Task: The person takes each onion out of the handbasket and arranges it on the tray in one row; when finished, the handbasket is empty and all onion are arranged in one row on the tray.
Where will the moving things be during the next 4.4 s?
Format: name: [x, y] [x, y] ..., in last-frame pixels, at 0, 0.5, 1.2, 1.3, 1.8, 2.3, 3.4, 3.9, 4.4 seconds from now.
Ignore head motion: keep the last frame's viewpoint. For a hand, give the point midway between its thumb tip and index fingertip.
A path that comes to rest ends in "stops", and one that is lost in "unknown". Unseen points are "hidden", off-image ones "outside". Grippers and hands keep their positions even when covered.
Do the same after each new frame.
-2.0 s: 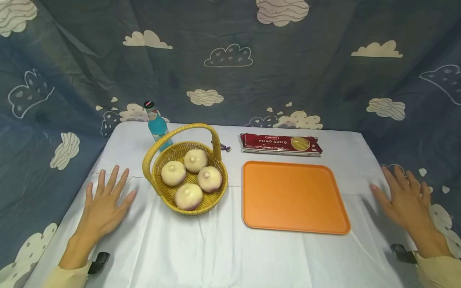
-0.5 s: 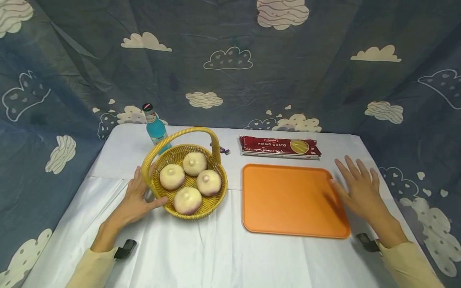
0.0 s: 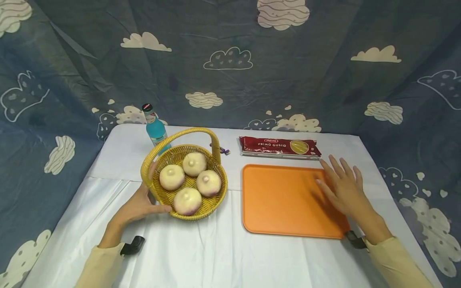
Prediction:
right hand: [323, 170] [309, 169] [281, 169] [278, 170] [263, 171] [244, 175] [213, 182] [202, 184] [191, 194]

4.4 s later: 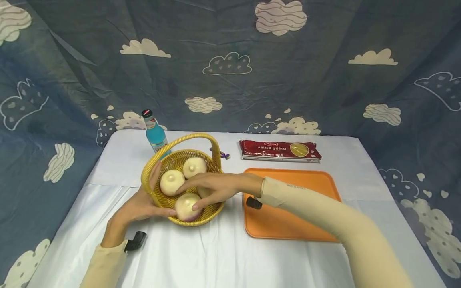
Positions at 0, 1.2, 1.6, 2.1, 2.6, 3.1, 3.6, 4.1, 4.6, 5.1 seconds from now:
white and purple onion: [189, 207] [189, 207] [189, 207] [189, 207] [187, 207] [186, 200] [193, 197] [203, 194] [217, 192] [234, 191]
right hand: [192, 199] [192, 210] [193, 211] [193, 211] [190, 210] [189, 203] [198, 198] [206, 196] [220, 193] [237, 192]

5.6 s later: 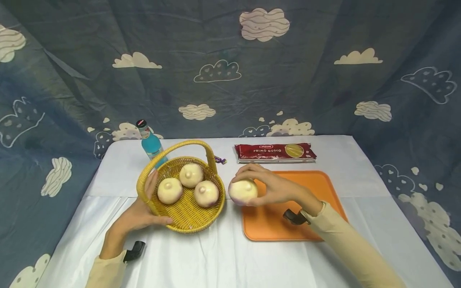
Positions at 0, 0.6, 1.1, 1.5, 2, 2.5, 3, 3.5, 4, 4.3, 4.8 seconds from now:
white and purple onion: [243, 192] [271, 190] [295, 193] [307, 193] [321, 195] [326, 196] stops
right hand: [246, 193] [273, 191] [295, 193] [307, 192] [321, 194] [327, 194] [329, 196] stops

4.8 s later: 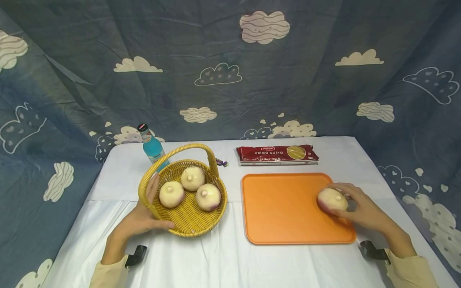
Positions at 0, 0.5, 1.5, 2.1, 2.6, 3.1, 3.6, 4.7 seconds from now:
right hand: [334, 197] [333, 194] [316, 191] [302, 191] [290, 190] [275, 189] [251, 189] [219, 195]

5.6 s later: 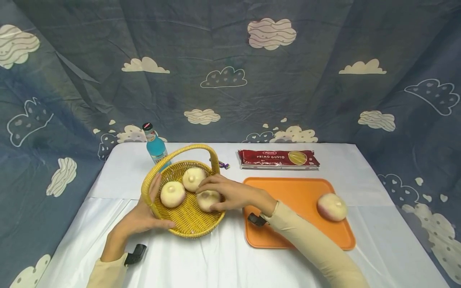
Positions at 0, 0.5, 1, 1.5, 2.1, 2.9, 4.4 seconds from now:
white and purple onion: [209, 199] [209, 200] [209, 200] [209, 200] [209, 201] [213, 197] [230, 193]
right hand: [210, 199] [210, 201] [210, 202] [210, 202] [211, 202] [215, 200] [232, 196]

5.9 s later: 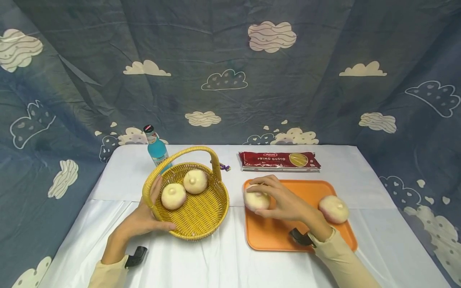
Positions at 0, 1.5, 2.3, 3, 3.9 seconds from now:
white and purple onion: [257, 198] [279, 199] [295, 202] [306, 206] [306, 208]
right hand: [257, 201] [279, 201] [294, 203] [306, 205] [304, 209]

